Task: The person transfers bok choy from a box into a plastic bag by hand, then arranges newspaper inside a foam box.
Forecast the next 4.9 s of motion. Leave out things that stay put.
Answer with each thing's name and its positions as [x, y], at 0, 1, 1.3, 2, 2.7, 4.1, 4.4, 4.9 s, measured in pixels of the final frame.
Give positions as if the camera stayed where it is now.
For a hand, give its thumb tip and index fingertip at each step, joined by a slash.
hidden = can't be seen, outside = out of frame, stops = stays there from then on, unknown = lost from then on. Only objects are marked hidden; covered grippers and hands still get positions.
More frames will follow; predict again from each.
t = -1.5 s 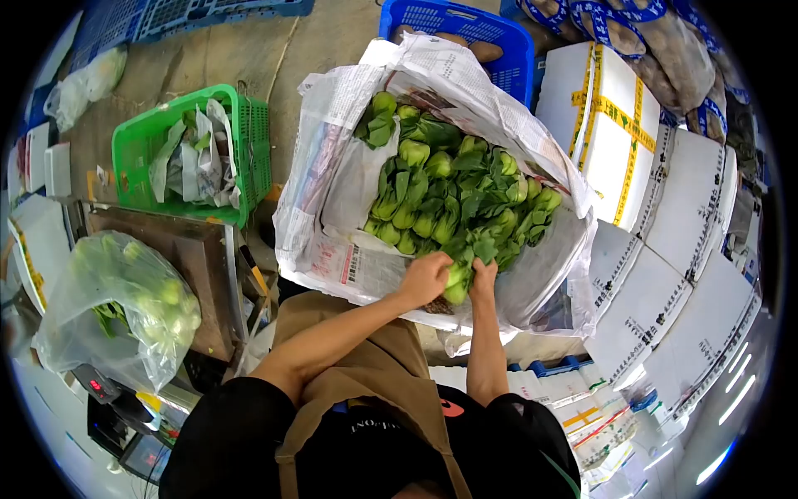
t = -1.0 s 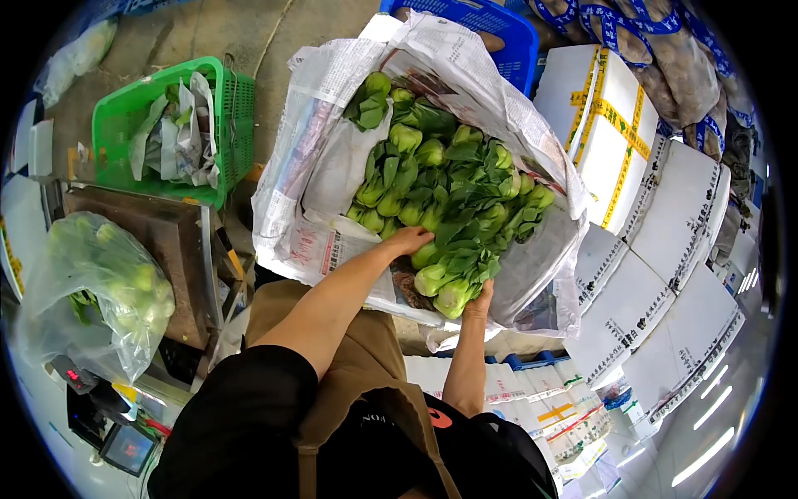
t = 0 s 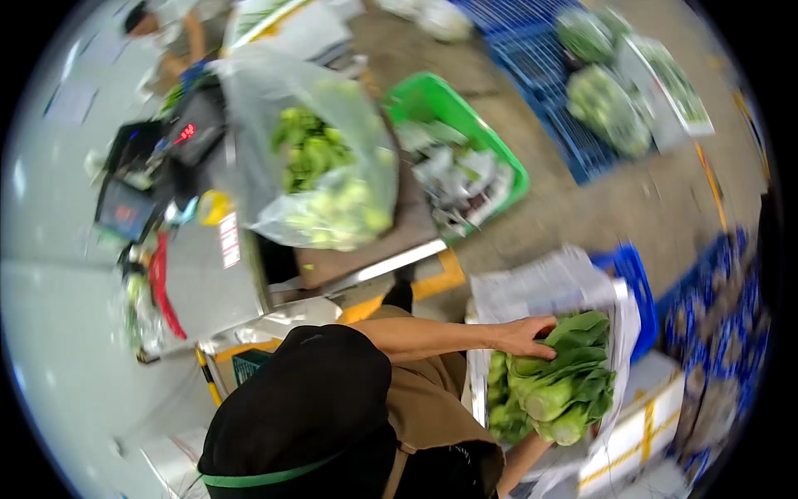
bunch of bok choy: [561, 377] [335, 143] [321, 140] [316, 135] stops
bunch of bok choy: hidden hidden hidden hidden [516, 414] [525, 390] [533, 382] [481, 214]
left hand: [554, 358]/[557, 337] [300, 154]/[295, 160] [290, 151]/[279, 146] [329, 148]/[325, 134] [508, 311]/[519, 293] [548, 354]/[561, 345] [583, 335]/[579, 320] [425, 225]/[424, 211]
right hand: [585, 401]/[581, 380] [349, 102]/[356, 103] [337, 122]/[357, 102] [332, 138]/[341, 119] [503, 404]/[513, 433] [516, 397]/[515, 379] [530, 393]/[524, 373] [513, 244]/[495, 218]

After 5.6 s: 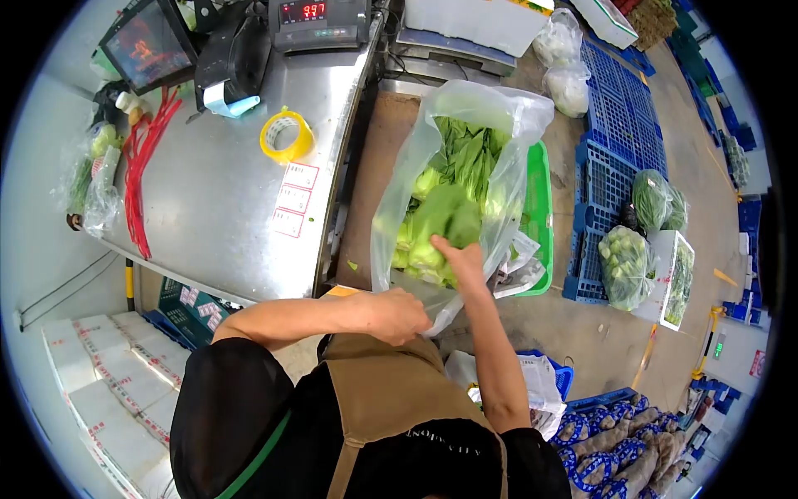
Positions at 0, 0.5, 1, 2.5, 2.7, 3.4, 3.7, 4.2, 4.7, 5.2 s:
bunch of bok choy: [441, 228] [458, 253] [486, 261] [469, 248] [469, 246] [483, 225] hidden hidden hidden hidden
bunch of bok choy: hidden hidden hidden hidden hidden hidden hidden [513, 449] [473, 425] [475, 431]
left hand: [407, 339]/[411, 329] [445, 311]/[444, 307] [445, 259]/[465, 245] [402, 258]/[407, 258] [422, 229]/[433, 229] [460, 223]/[466, 195] [431, 219]/[432, 204] [485, 256]/[492, 235] [495, 418]/[501, 414] [499, 425]/[505, 422]
right hand: [432, 238]/[455, 226] [455, 255]/[461, 252] [497, 268]/[502, 261] [494, 239]/[505, 244] [492, 236]/[504, 240] [468, 231]/[498, 222] [447, 221]/[475, 214] [522, 398]/[534, 400] [475, 406]/[475, 423] [466, 433]/[465, 436]

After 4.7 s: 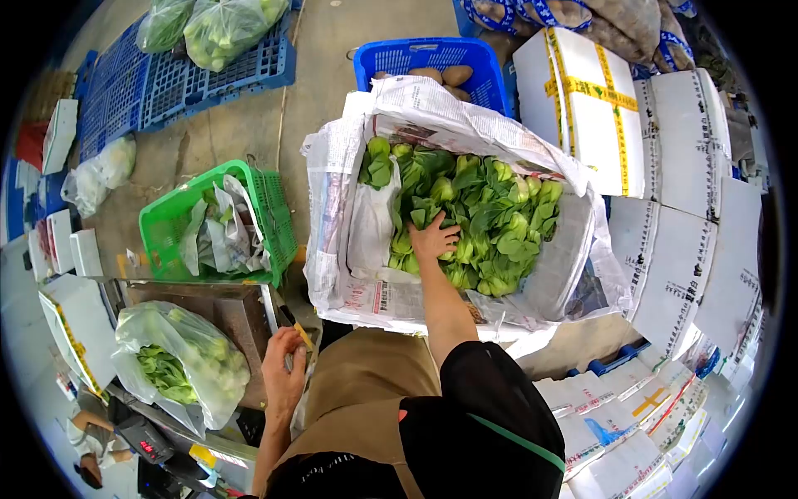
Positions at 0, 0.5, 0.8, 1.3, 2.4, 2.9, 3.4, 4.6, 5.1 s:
large clear plastic bag of bok choy: [181, 362] [181, 362] [181, 362] [181, 362] [172, 372] [160, 371] [171, 363] stops
bunch of bok choy: [433, 237] [443, 232] [486, 259] [389, 265] [157, 377] [161, 361] hidden hidden hidden
bunch of bok choy: hidden hidden hidden hidden hidden hidden hidden [554, 199] [543, 224]
left hand: [300, 349]/[296, 334] [314, 338]/[310, 323] [304, 336]/[299, 320] [270, 344]/[274, 319] [161, 411]/[171, 399] [99, 413]/[98, 398] [118, 408]/[114, 397] [479, 192]/[480, 173] [462, 205]/[463, 192]
right hand: [410, 226]/[445, 214] [453, 240]/[465, 233] [495, 261]/[490, 252] [430, 268]/[415, 249] [145, 375]/[135, 346] [166, 373]/[153, 345] [161, 384]/[147, 366] [552, 204]/[557, 207] [549, 233]/[544, 224]

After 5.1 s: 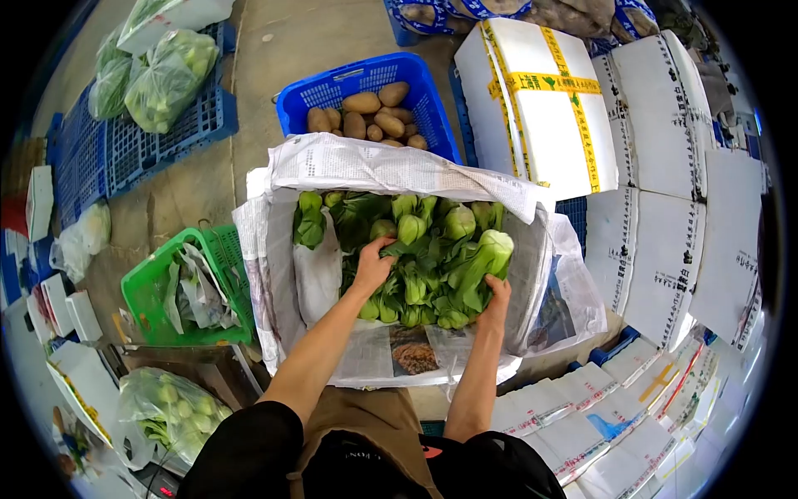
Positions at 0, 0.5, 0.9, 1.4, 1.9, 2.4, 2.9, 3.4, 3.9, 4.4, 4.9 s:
bunch of bok choy: [484, 264] [400, 246] [403, 262] [401, 259] [148, 365] [162, 464] [164, 449] [150, 438] [156, 435] hidden hidden
bunch of bok choy: hidden hidden hidden hidden hidden hidden hidden hidden hidden [367, 377] [473, 263]
left hand: [395, 254]/[394, 240] [375, 266]/[369, 244] [321, 215]/[301, 206] [314, 252]/[308, 233] [182, 440]/[142, 424] [166, 459]/[151, 454] [159, 472]/[155, 469] [149, 469]/[150, 465] [153, 467]/[154, 464] [155, 438]/[147, 431] [374, 353]/[376, 338]
right hand: [489, 275]/[487, 262] [409, 267]/[401, 250] [406, 274]/[409, 262] [401, 272]/[417, 252] [165, 388]/[164, 361] [164, 479]/[155, 463] [170, 459]/[148, 445] [153, 450]/[140, 435] [175, 448]/[163, 444] [252, 369]/[246, 349] [449, 267]/[495, 261]

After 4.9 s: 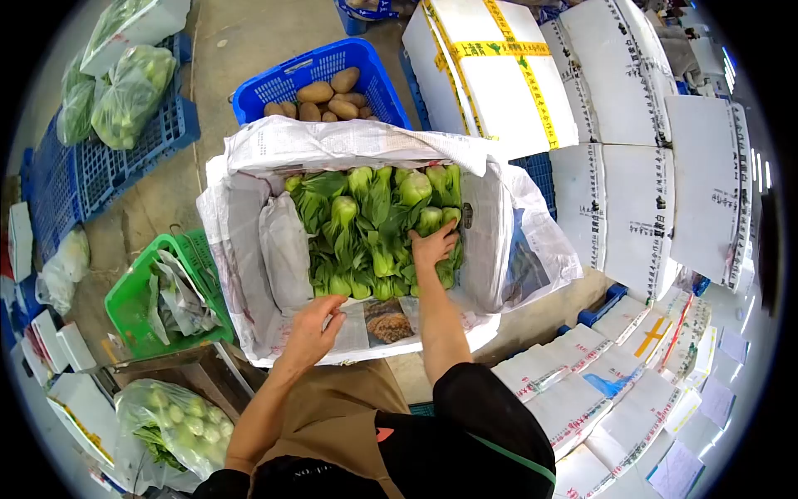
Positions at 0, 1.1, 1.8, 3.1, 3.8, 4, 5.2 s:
bunch of bok choy: [433, 225] [252, 327] outside [170, 487] hidden hidden hidden
bunch of bok choy: [418, 191] hidden hidden hidden [419, 188] [414, 188] [390, 211]
left hand: [339, 317]/[340, 301] [194, 402]/[178, 394] [226, 498]/[217, 494] outside/[186, 496] [342, 241]/[338, 226] [368, 204]/[361, 188] [362, 225]/[353, 220]
right hand: [412, 233]/[457, 222] [288, 320]/[265, 293] [174, 484]/[186, 491] [157, 452]/[146, 447] [405, 194]/[440, 174] [403, 202]/[426, 170] [380, 239]/[398, 199]

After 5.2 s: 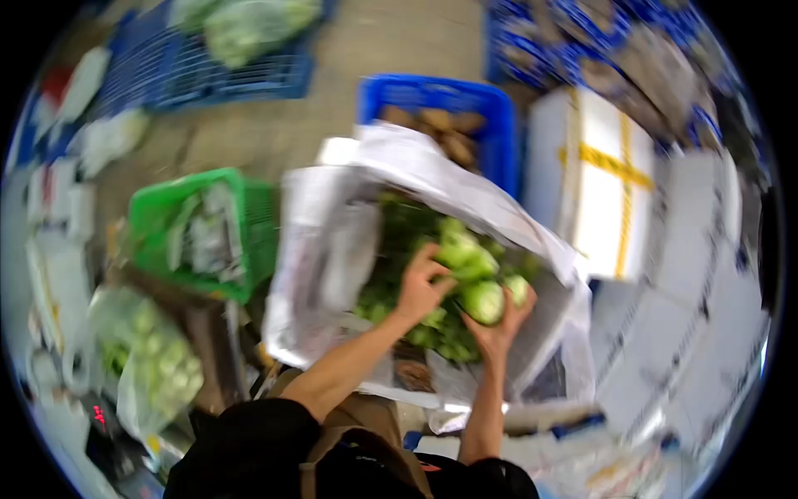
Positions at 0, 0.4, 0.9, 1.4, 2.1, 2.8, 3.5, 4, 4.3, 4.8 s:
large clear plastic bag of bok choy: [137, 356] [137, 356] [137, 356] [137, 356] [107, 384] [131, 358] stops
bunch of bok choy: [480, 281] [275, 302] [113, 385] [113, 333] [104, 348] [94, 366] stops
bunch of bok choy: hidden hidden hidden hidden hidden hidden [436, 295] [454, 302] [478, 327] [193, 388]
left hand: [449, 280]/[442, 272] [217, 368]/[199, 360] [104, 405]/[106, 400] [105, 353]/[106, 354] [52, 382]/[49, 375] [84, 420]/[79, 406] [410, 277]/[403, 255] [427, 263]/[416, 236] [403, 298]/[418, 281] [208, 442]/[212, 462]
right hand: [459, 302]/[495, 276] [275, 407]/[259, 326] [92, 402]/[84, 379] [95, 349]/[87, 324] [105, 344]/[89, 331] [131, 368]/[120, 358] [425, 293]/[468, 286] [449, 296]/[470, 291] [481, 327]/[482, 308] [217, 369]/[218, 343]

